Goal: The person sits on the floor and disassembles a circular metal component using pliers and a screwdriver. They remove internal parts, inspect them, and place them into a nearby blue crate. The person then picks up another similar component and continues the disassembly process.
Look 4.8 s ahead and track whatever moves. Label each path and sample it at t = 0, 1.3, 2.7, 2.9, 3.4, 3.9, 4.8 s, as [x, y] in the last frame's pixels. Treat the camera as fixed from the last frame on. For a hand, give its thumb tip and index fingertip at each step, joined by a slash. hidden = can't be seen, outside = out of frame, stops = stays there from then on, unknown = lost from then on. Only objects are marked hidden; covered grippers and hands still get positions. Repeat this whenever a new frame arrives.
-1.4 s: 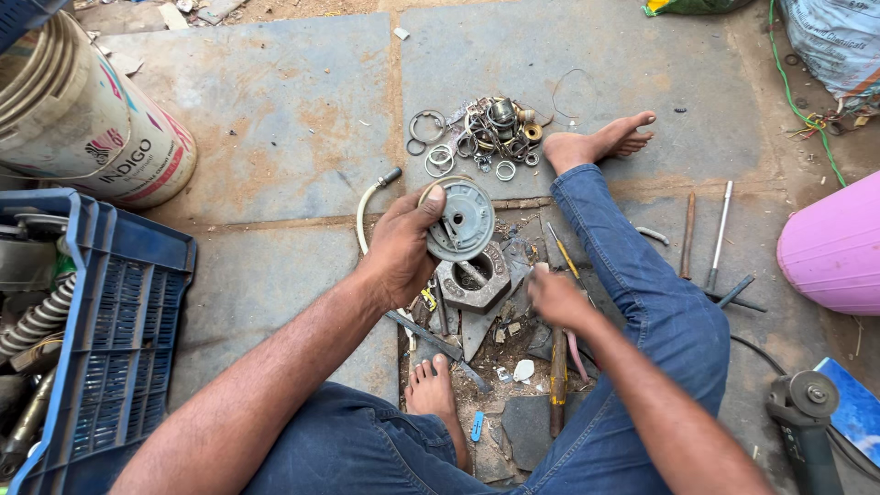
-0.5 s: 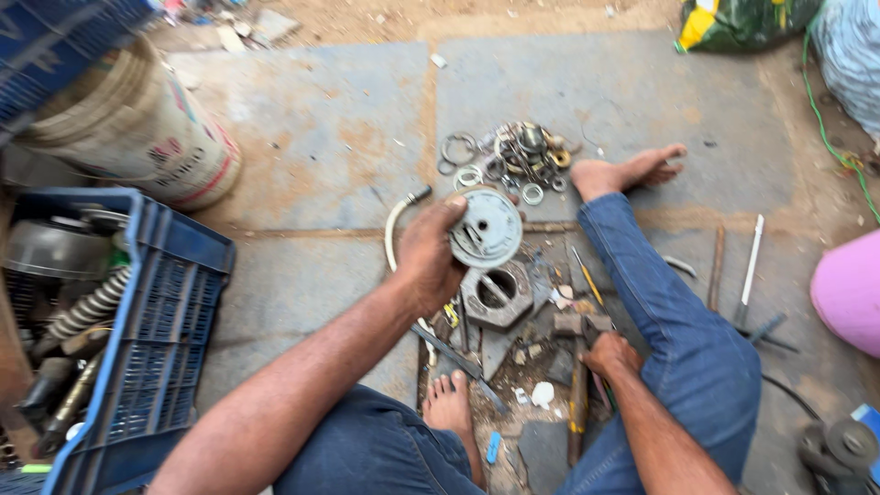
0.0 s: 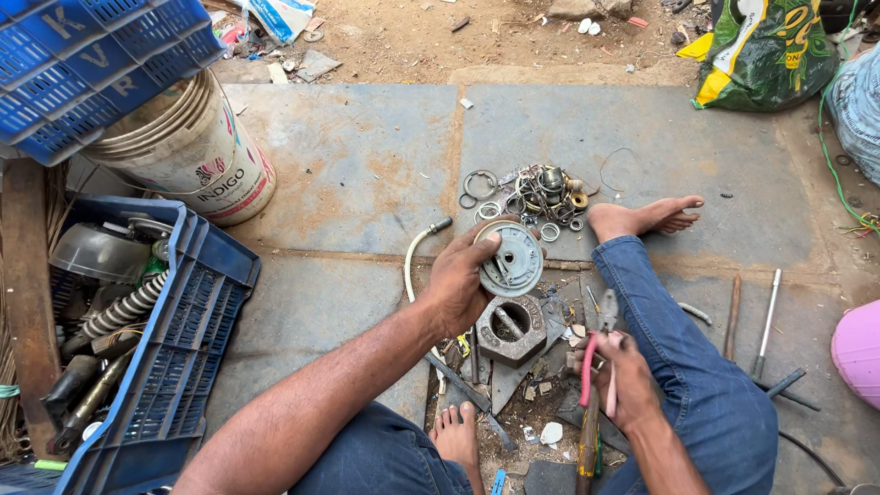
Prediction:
round grey metal disc housing: [509, 258] [518, 261] [517, 266] [522, 269] [537, 281] [542, 282] [541, 270]
pliers with red and pink handles: [602, 351] [530, 367] [592, 394] [601, 391] [569, 400] stops
small metal inner piece: [500, 267] [507, 281] [501, 272] [507, 275] [523, 288] [527, 291] [541, 305]
left hand: [496, 233]/[519, 222] [512, 247]/[532, 216] [495, 229]/[532, 224] [502, 233]/[540, 229] [522, 248]/[555, 244] [528, 248]/[562, 246] [509, 245]/[542, 259]
right hand: [603, 340]/[600, 335] [533, 384]/[519, 345] [579, 405]/[596, 380] [590, 404]/[614, 387] [555, 319]/[569, 301] [541, 295]/[582, 262] [576, 286]/[566, 273]

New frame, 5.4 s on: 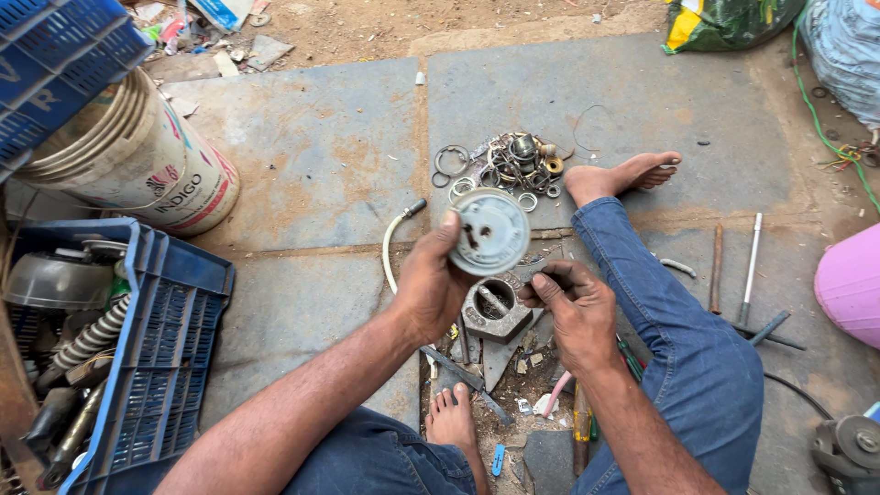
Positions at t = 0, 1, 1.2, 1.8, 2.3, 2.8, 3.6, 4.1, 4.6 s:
round grey metal disc housing: [487, 231] [456, 235] [455, 243] hidden hidden hidden hidden hidden [551, 332]
small metal inner piece: [528, 292] [656, 363] outside hidden hidden outside hidden hidden hidden
left hand: [446, 214]/[485, 218] [436, 217]/[455, 216] [487, 209]/[495, 208] [673, 149]/[680, 163] [677, 141]/[701, 153] [697, 149]/[699, 158] [681, 159]/[668, 161] [491, 300]/[472, 295] [526, 326]/[542, 309]
right hand: [537, 278]/[538, 269] [665, 370]/[674, 344] outside outside outside outside outside outside [621, 360]/[608, 339]

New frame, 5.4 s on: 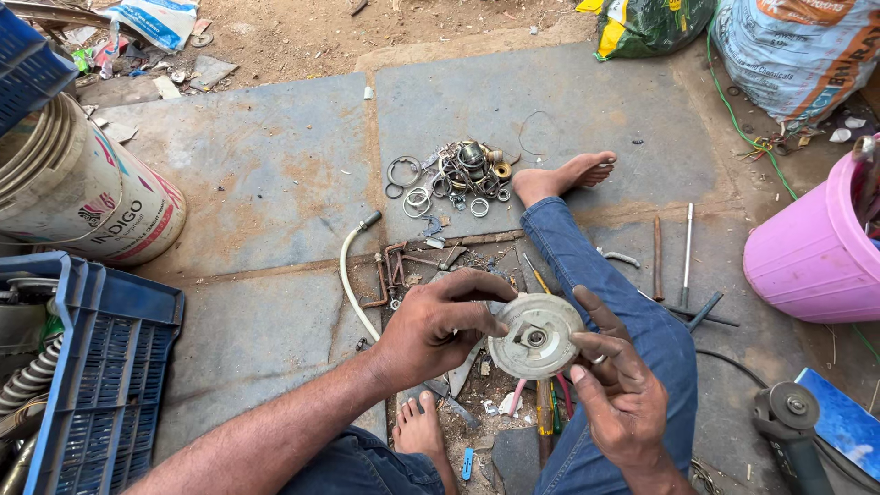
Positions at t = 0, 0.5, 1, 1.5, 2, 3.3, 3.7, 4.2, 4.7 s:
round grey metal disc housing: [535, 337] [536, 337] [526, 330] [520, 319] [512, 312] [479, 300] [462, 291] [463, 286] [494, 312]
left hand: [479, 331]/[501, 332] [486, 323]/[500, 324] [505, 333]/[504, 287] [500, 324]/[508, 276] [496, 327]/[511, 282] [461, 270]/[491, 290] [438, 263]/[472, 270] [434, 255]/[479, 255] [479, 284]/[489, 272]
right hand: [580, 373]/[574, 339] [575, 372]/[576, 332] [563, 372]/[562, 330] [541, 338]/[541, 304] [512, 353]/[515, 314] [514, 352]/[508, 321] [555, 317]/[548, 298] [546, 377]/[554, 370] [535, 346]/[528, 325]

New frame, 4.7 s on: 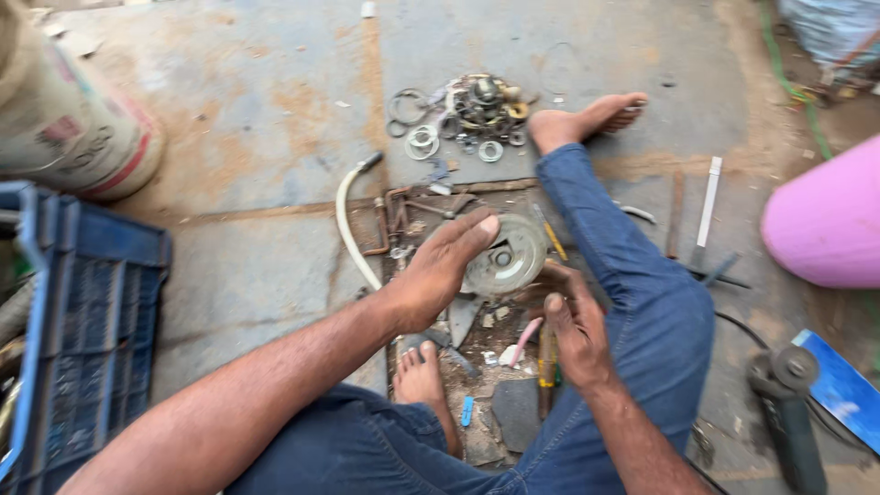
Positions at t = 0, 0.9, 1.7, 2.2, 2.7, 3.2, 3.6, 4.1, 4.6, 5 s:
round grey metal disc housing: [503, 257] outside outside outside outside outside outside hidden hidden hidden
left hand: [491, 225]/[500, 214] [496, 293]/[505, 282] [468, 269]/[470, 264] [469, 273]/[471, 261] [469, 273]/[473, 249] [552, 158]/[575, 131] [589, 110]/[626, 100] [596, 104]/[632, 103] [594, 97]/[639, 106] [599, 100]/[638, 110]
right hand: [545, 293]/[537, 272] outside outside outside outside outside outside outside outside outside

